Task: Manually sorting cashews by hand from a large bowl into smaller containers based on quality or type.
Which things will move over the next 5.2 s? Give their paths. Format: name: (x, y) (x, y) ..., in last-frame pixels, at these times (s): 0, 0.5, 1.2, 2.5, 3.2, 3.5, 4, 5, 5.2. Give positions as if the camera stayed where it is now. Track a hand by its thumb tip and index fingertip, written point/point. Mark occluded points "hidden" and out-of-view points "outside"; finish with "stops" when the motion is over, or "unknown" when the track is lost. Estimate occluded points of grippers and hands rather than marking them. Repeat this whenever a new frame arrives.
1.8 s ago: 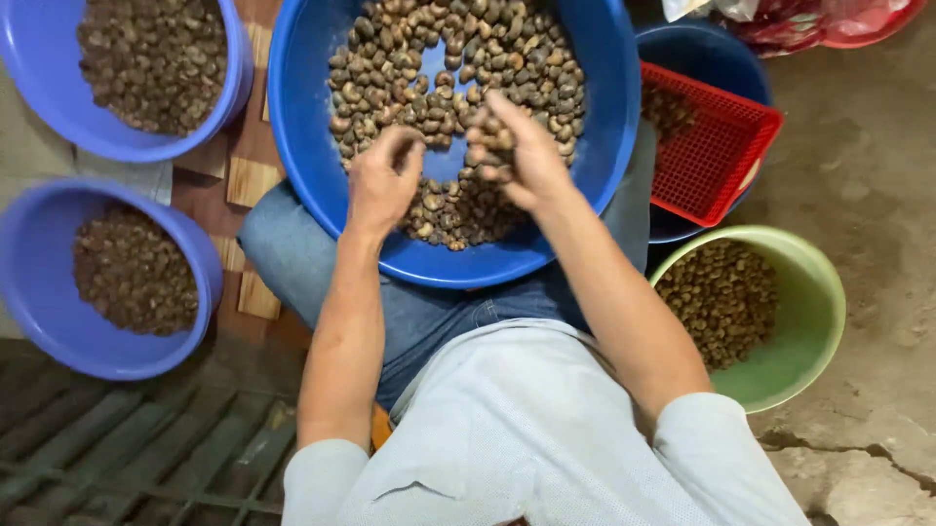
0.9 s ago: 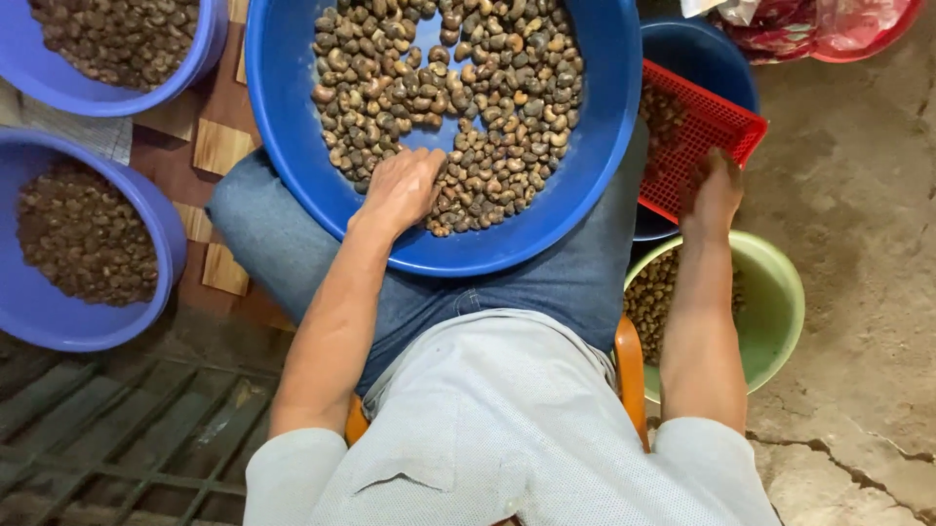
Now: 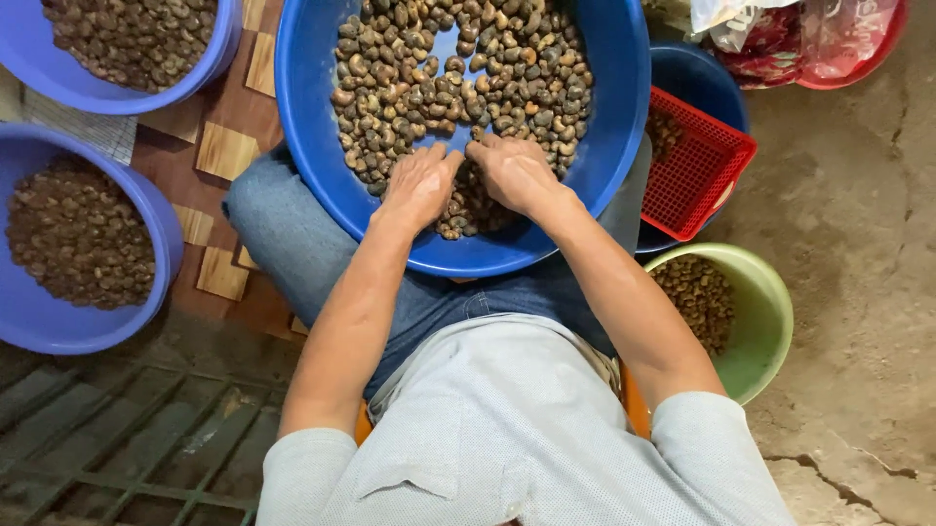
left hand: (445, 175)/(448, 171) (458, 172)/(451, 168) (454, 151)/(454, 146) (444, 177)/(439, 174) (469, 163)/(461, 163) (451, 128)/(463, 127) (453, 164)/(454, 154) (443, 181)/(437, 165) (447, 184)/(443, 165)
right hand: (490, 160)/(475, 155) (491, 170)/(491, 162) (480, 140)/(487, 140) (502, 104)/(511, 120) (486, 151)/(500, 138) (489, 149)/(499, 135) (494, 110)/(492, 120) (475, 149)/(481, 133) (479, 152)/(481, 128)

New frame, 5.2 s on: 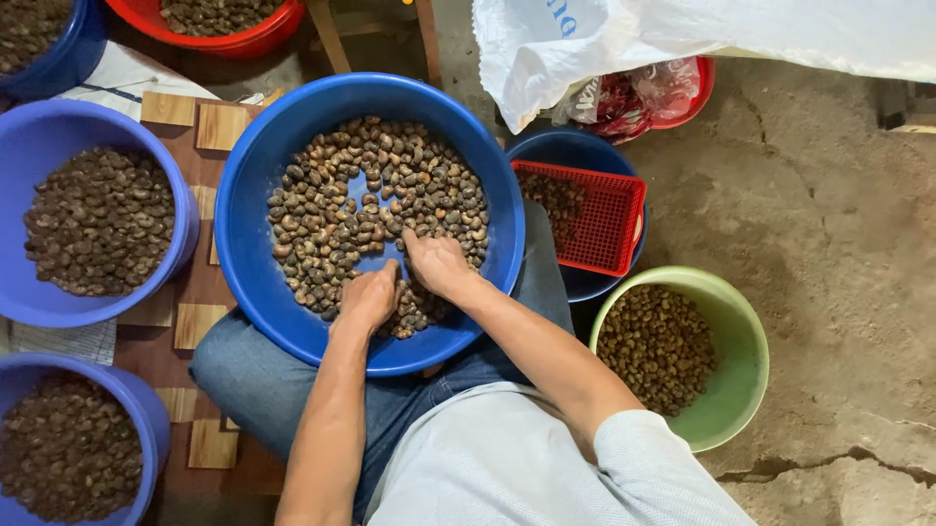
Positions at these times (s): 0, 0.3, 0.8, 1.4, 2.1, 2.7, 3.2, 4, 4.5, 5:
left hand: (398, 288)/(392, 273) (396, 286)/(389, 269) (393, 281)/(384, 271) (376, 280)/(365, 270) (376, 281)/(369, 275) (367, 276)/(355, 259) (341, 269)/(334, 259) (369, 286)/(363, 278) (376, 285)/(367, 275) (377, 283)/(367, 280)
right hand: (414, 253)/(410, 235) (415, 258)/(405, 235) (412, 260)/(411, 242) (393, 231)/(392, 229) (391, 256)/(400, 254) (401, 283)/(386, 268) (402, 291)/(398, 275) (400, 210)/(395, 222) (400, 243)/(402, 236) (401, 259)/(403, 244)

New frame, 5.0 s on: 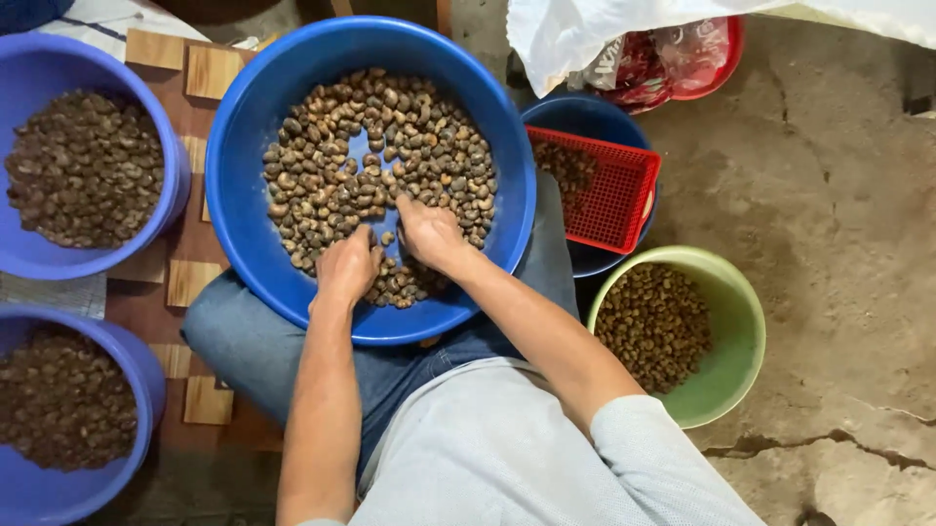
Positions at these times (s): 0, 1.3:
left hand: (378, 252)/(367, 248) (407, 241)/(404, 229)
right hand: (402, 227)/(405, 211) (411, 169)/(417, 192)

